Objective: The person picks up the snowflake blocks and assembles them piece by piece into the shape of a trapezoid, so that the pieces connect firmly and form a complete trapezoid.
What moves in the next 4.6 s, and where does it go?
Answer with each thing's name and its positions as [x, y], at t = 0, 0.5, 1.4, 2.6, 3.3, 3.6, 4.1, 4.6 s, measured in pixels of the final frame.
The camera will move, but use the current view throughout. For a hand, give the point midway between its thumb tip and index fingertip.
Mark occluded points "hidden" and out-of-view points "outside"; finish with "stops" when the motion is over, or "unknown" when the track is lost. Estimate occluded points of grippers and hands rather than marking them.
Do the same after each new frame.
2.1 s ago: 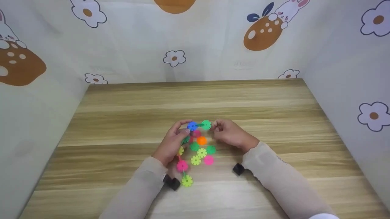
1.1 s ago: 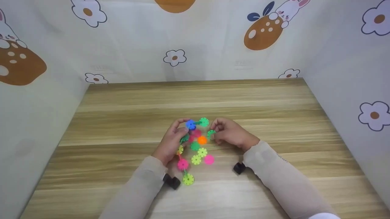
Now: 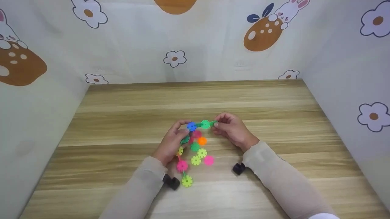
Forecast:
orange snowflake block: [202, 141] [202, 141] [202, 141] [202, 141] [207, 143] [209, 143] [214, 125] [217, 120]
right hand: [212, 125] [208, 128] [201, 132] [204, 140] [205, 144] [208, 146] [211, 126] [214, 120]

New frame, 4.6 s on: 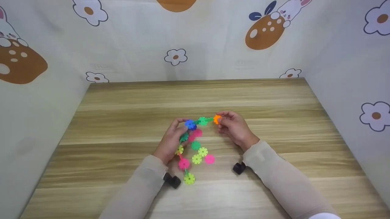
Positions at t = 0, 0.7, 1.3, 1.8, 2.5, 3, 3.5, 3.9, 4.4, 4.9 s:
green snowflake block: [210, 119] [211, 122] [212, 125] [213, 124] [213, 124] [213, 124] [216, 123] [215, 123] [211, 120] [204, 115]
orange snowflake block: [218, 119] [217, 121] [218, 125] [219, 122] [219, 122] [221, 122] [222, 122] [222, 122] [217, 119] [209, 113]
left hand: [185, 125] [186, 126] [188, 127] [188, 127] [188, 127] [190, 127] [192, 129] [192, 129] [187, 126] [181, 124]
right hand: [215, 119] [214, 120] [210, 122] [207, 125] [208, 127] [208, 126] [210, 125] [211, 126] [210, 123] [208, 157]

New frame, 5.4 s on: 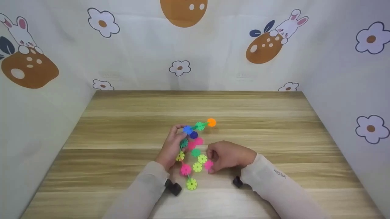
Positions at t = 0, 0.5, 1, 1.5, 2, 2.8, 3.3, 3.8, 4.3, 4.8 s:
pink snowflake block: [208, 164] [212, 156] [216, 137] [217, 133] stops
left hand: [184, 131] [184, 132] [185, 132] [187, 133] [188, 133] [189, 134] stops
right hand: [210, 168] [212, 159] [212, 143] [212, 139] [213, 139] [215, 138] [216, 139] [212, 139] stops

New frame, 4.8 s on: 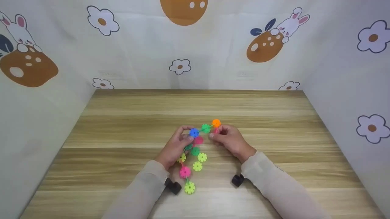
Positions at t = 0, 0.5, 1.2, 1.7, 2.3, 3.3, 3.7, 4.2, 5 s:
right hand: [211, 138] [212, 132] [210, 128] stops

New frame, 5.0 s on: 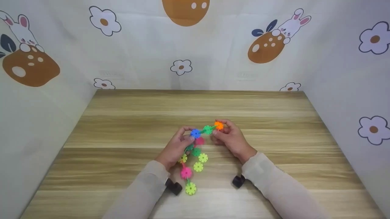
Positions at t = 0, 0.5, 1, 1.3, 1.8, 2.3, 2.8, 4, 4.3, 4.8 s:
multicolored snowflake block chain: [196, 133] [195, 133] [194, 133] [194, 133] [194, 133] [187, 129] [185, 128] [188, 129] stops
green snowflake block: [214, 128] [213, 128] [213, 127] [213, 127] [213, 127] [205, 121] [201, 119] [205, 121] [207, 123] [208, 124]
orange snowflake block: [219, 125] [218, 125] [218, 125] [218, 125] [218, 125] [210, 119] [206, 117] [210, 119] [212, 120] [213, 121]
pink snowflake block: [217, 130] [216, 130] [216, 131] [216, 130] [216, 130] [208, 124] [206, 122] [210, 124] [211, 126] [212, 127]
pink snowflake block: [200, 141] [200, 141] [200, 141] [200, 141] [200, 141] [200, 141] [202, 145] [210, 142] [212, 135] [211, 135]
left hand: [193, 135] [192, 135] [191, 134] [192, 134] [191, 134] [184, 131] [182, 129] [184, 130] [186, 132] [187, 132]
right hand: [212, 128] [212, 127] [211, 129] [211, 128] [212, 127] [211, 136] [204, 146] [209, 143] [212, 133] [212, 130]

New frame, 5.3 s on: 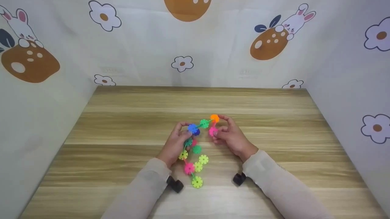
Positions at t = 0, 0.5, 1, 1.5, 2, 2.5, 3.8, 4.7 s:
pink snowflake block: [214, 124] [215, 125] [216, 126] [216, 125] [216, 126] [217, 126] [209, 121] [207, 119]
pink snowflake block: [213, 131] [214, 131] [214, 131] [214, 130] [214, 131] [215, 132] [207, 127] [207, 125]
right hand: [214, 126] [213, 126] [215, 126] [215, 126] [214, 126] [215, 126] [206, 144] [198, 147]

